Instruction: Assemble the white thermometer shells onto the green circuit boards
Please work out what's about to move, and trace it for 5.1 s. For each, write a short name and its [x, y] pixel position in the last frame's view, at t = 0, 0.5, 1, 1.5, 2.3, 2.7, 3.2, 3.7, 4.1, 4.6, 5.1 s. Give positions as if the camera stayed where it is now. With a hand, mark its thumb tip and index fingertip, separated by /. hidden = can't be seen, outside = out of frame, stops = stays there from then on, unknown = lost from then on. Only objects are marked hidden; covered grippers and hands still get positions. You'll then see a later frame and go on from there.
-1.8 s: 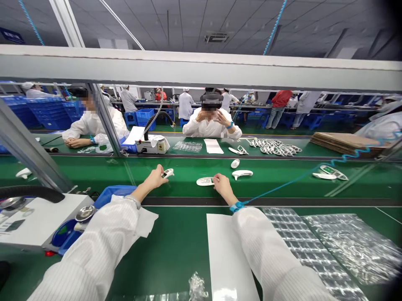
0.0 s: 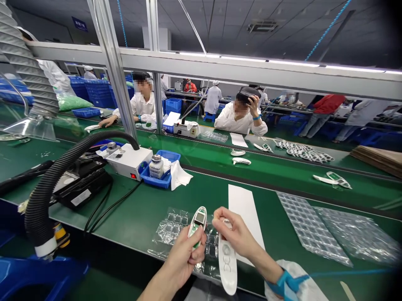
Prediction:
thermometer body with green circuit board: [197, 227] [190, 244] [179, 248] [167, 258] [131, 254] [132, 254] [130, 255] [142, 239] [138, 245] [143, 248] [144, 249]
white thermometer front shell: [227, 262] [226, 249] [236, 237] [186, 268] [147, 253] [148, 253] [147, 254] [154, 242] [154, 246] [160, 250] [161, 252]
left hand: [205, 226]/[201, 234] [201, 236]/[204, 239] [193, 241]/[193, 245] [192, 267]/[189, 269] [155, 256]/[156, 257] [153, 257]/[156, 258] [153, 257]/[153, 263] [157, 245]/[160, 243] [158, 246]/[160, 250] [164, 253]/[164, 253] [165, 254]/[164, 259]
right hand: [210, 220]/[215, 228] [224, 210]/[227, 218] [220, 215]/[225, 214] [191, 234]/[193, 246] [187, 216]/[187, 221] [188, 215]/[188, 219] [188, 213]/[187, 218] [187, 212]/[187, 217] [186, 215]/[188, 222] [176, 227]/[176, 234] [175, 229]/[176, 236]

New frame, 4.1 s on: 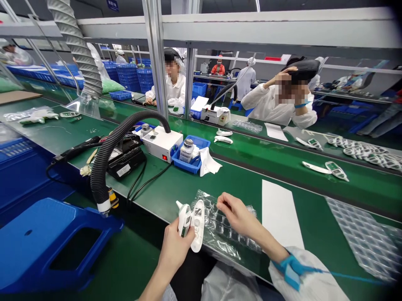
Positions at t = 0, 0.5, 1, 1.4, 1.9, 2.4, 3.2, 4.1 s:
thermometer body with green circuit board: [185, 222] [188, 228] [188, 228] [184, 234] [133, 238] [104, 238] [107, 250] [131, 257]
white thermometer front shell: [198, 226] [203, 232] [204, 235] [200, 237] [160, 231] [121, 231] [125, 241] [157, 260]
left hand: [192, 225]/[193, 228] [198, 232]/[198, 232] [199, 233]/[198, 237] [197, 235]/[196, 239] [139, 233]/[145, 230] [93, 227]/[114, 227] [99, 236]/[117, 237] [133, 244]/[141, 237]
right hand: [220, 202]/[222, 209] [211, 212]/[211, 218] [210, 213]/[211, 220] [202, 221]/[209, 223] [150, 226]/[151, 227] [121, 212]/[114, 229] [127, 224]/[118, 245] [163, 253]/[150, 255]

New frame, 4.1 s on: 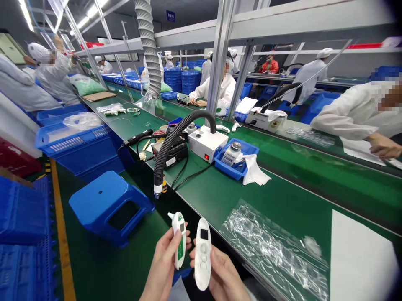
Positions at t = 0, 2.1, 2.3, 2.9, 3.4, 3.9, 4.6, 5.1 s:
thermometer body with green circuit board: [179, 240] outside [392, 298] [393, 297] outside outside outside outside
white thermometer front shell: [203, 253] outside outside outside outside outside outside outside
left hand: [182, 229]/[186, 225] outside/[372, 294] outside/[365, 294] outside/[367, 292] [392, 282]/outside [352, 264]/outside [351, 264]/outside [379, 288]/[361, 290]
right hand: [211, 250]/[195, 246] [363, 259]/[355, 253] [358, 258]/[356, 260] [365, 257]/[361, 261] outside [373, 284]/[384, 294] [384, 283]/[391, 294] [385, 282]/[379, 288]

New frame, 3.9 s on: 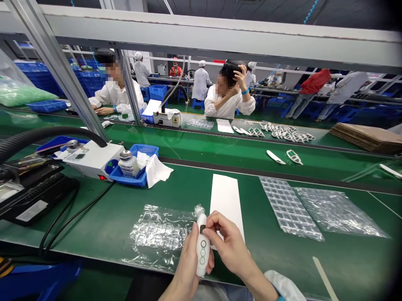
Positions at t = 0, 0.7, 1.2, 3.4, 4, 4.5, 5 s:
thermometer body with green circuit board: [202, 246] [202, 248] [200, 246] [167, 142] stops
white thermometer front shell: [203, 246] [204, 248] [201, 246] [166, 141] stops
thermometer body with green circuit board: [294, 157] [294, 157] [294, 157] [221, 173] [191, 261] [162, 268] [101, 276]
white thermometer front shell: [275, 157] [275, 157] [275, 157] [231, 189] [206, 290] outside [117, 285]
left hand: [197, 221]/[211, 246] [196, 223]/[213, 248] [206, 230]/[208, 234] [190, 213]/[193, 193] [213, 273]/[200, 254] [192, 254]/[192, 237] [153, 259]/[158, 252]
right hand: [206, 228]/[208, 232] [206, 226]/[212, 229] [207, 224]/[210, 228] [231, 185]/[231, 189] [217, 247]/[210, 253] [181, 252]/[183, 261] [197, 214]/[195, 218]

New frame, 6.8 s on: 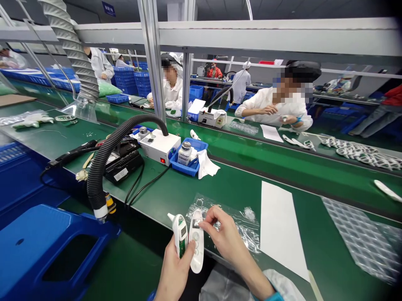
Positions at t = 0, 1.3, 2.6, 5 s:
thermometer body with green circuit board: [181, 237] [103, 243] [121, 260] [284, 217]
white thermometer front shell: [197, 241] [116, 235] [154, 257] [287, 218]
left hand: [196, 239]/[194, 244] [96, 231]/[113, 233] [116, 247]/[131, 239] [302, 212]/[293, 220]
right hand: [202, 221]/[208, 227] [113, 218]/[111, 233] [162, 244]/[149, 249] [294, 209]/[293, 211]

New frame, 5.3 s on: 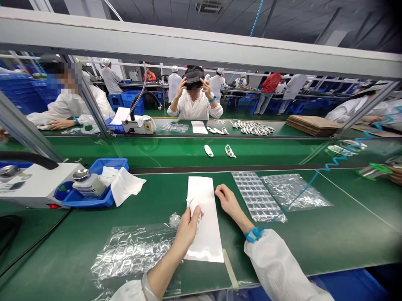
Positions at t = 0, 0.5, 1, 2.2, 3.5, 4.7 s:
thermometer body with green circuit board: [193, 214] [190, 233] [185, 239] [150, 261] [159, 261] [164, 242]
white thermometer front shell: [195, 214] [191, 233] [186, 239] [151, 260] [161, 261] [165, 241]
left hand: [200, 206]/[201, 213] [188, 212]/[198, 235] [178, 217]/[194, 238] [142, 234]/[163, 252] [153, 234]/[170, 255] [162, 222]/[177, 233]
right hand: [216, 190]/[217, 194] [196, 218]/[196, 226] [190, 219]/[191, 228] [154, 238]/[160, 247] [164, 237]/[165, 248] [162, 222]/[157, 224]

